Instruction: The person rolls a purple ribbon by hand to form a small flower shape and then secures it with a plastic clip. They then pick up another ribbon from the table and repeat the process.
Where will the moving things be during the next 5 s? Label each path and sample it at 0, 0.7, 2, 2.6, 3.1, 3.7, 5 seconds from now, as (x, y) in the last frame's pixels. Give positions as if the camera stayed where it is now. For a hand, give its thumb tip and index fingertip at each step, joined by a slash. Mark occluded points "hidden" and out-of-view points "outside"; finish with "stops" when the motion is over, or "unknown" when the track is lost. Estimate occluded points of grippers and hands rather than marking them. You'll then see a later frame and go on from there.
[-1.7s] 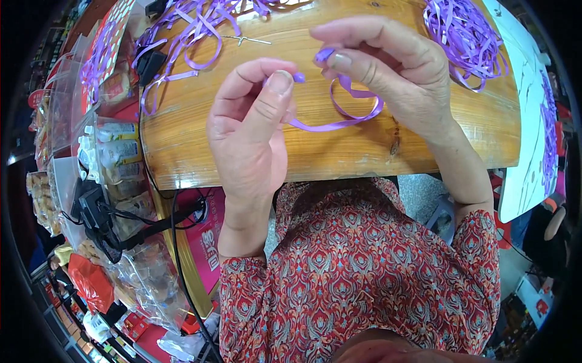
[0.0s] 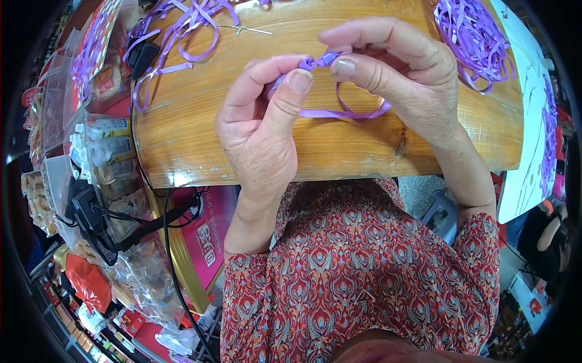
purple ribbon with plastic clasp: (338, 114) (345, 112) (359, 124) (358, 120) (359, 116) (361, 110) (375, 129)
left hand: (306, 79)/(299, 61) (316, 85)/(310, 72) (324, 88)/(332, 89) (329, 100)/(332, 90) (303, 69)/(312, 68) (330, 85)/(326, 72) (364, 132)/(362, 116)
right hand: (344, 71)/(329, 48) (350, 77)/(337, 58) (363, 96)/(362, 74) (362, 100)/(359, 80) (356, 81)/(345, 46) (356, 80)/(345, 48) (378, 119)/(382, 129)

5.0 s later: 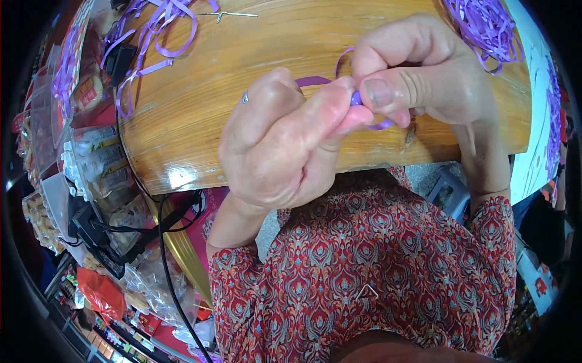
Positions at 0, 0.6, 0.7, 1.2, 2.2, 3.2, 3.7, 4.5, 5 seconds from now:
purple ribbon with plastic clasp: (364, 104) (356, 70) (355, 70) (440, 35) hidden hidden hidden hidden hidden
purple ribbon: hidden hidden hidden hidden outside outside (391, 33) outside (338, 13)
left hand: (351, 110)/(343, 89) (297, 56)/(298, 36) (302, 50)/(294, 25) (340, 28)/outside (395, 56)/(382, 55) (364, 14)/outside outside outside (309, 15)/(313, 9)
right hand: (365, 92)/(373, 104) (329, 32)/(315, 59) (326, 36)/(316, 58) unknown

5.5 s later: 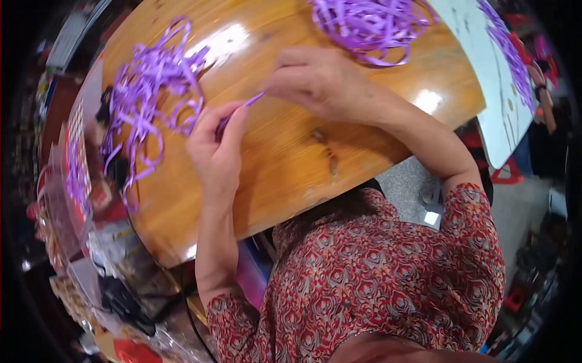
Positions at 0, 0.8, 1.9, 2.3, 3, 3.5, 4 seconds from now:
purple ribbon: (244, 105) (246, 96) (251, 109) (259, 121) (242, 111) (249, 113) (244, 112)
left hand: (241, 111)/(242, 107) (240, 108)/(235, 97) (251, 111)/(253, 104) (258, 123)/(261, 114) (248, 114)/(248, 105) (243, 121)/(247, 108) (242, 120)/(247, 108)
right hand: (279, 95)/(270, 89) (265, 105)/(245, 100) (264, 106)/(248, 104) (277, 119)/(262, 117) (262, 112)/(260, 103) (260, 103)/(257, 110) (264, 103)/(253, 93)

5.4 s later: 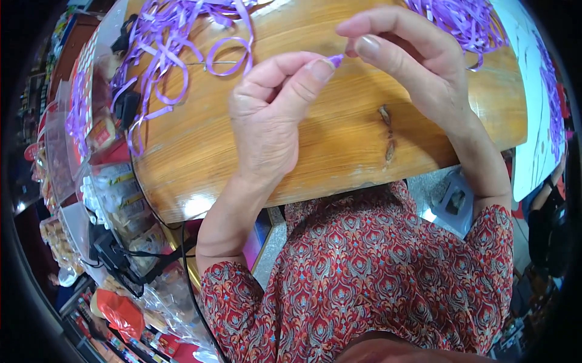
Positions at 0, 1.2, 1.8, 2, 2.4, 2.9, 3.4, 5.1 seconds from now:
purple ribbon: (334, 62) (294, 76) (291, 80) (290, 82) (289, 83) (292, 82) (284, 88) (308, 92)
left hand: (315, 60)/(322, 55) (377, 60)/(371, 57) (377, 68)/(371, 68) (383, 77)/(377, 71) (379, 73)/(375, 69) (371, 71)/(373, 68) (368, 69)/(367, 67) (339, 83)/(338, 77)
right hand: (361, 57)/(348, 28) (417, 34)/(408, 14) (420, 46)/(409, 33) (424, 47)/(411, 33) (424, 47)/(411, 38) (424, 42)/(412, 32) (412, 50)/(403, 40) (377, 66)/(357, 53)

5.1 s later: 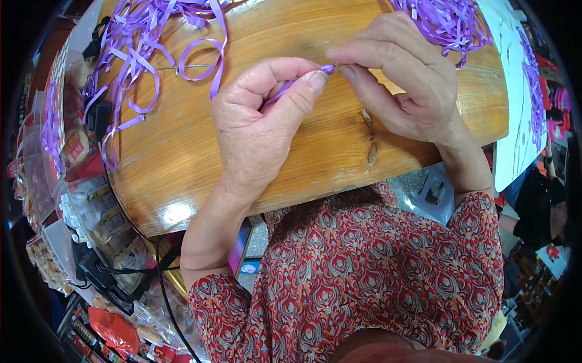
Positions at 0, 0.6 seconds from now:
right hand: (355, 60)/(336, 46) (363, 66)/(361, 51)

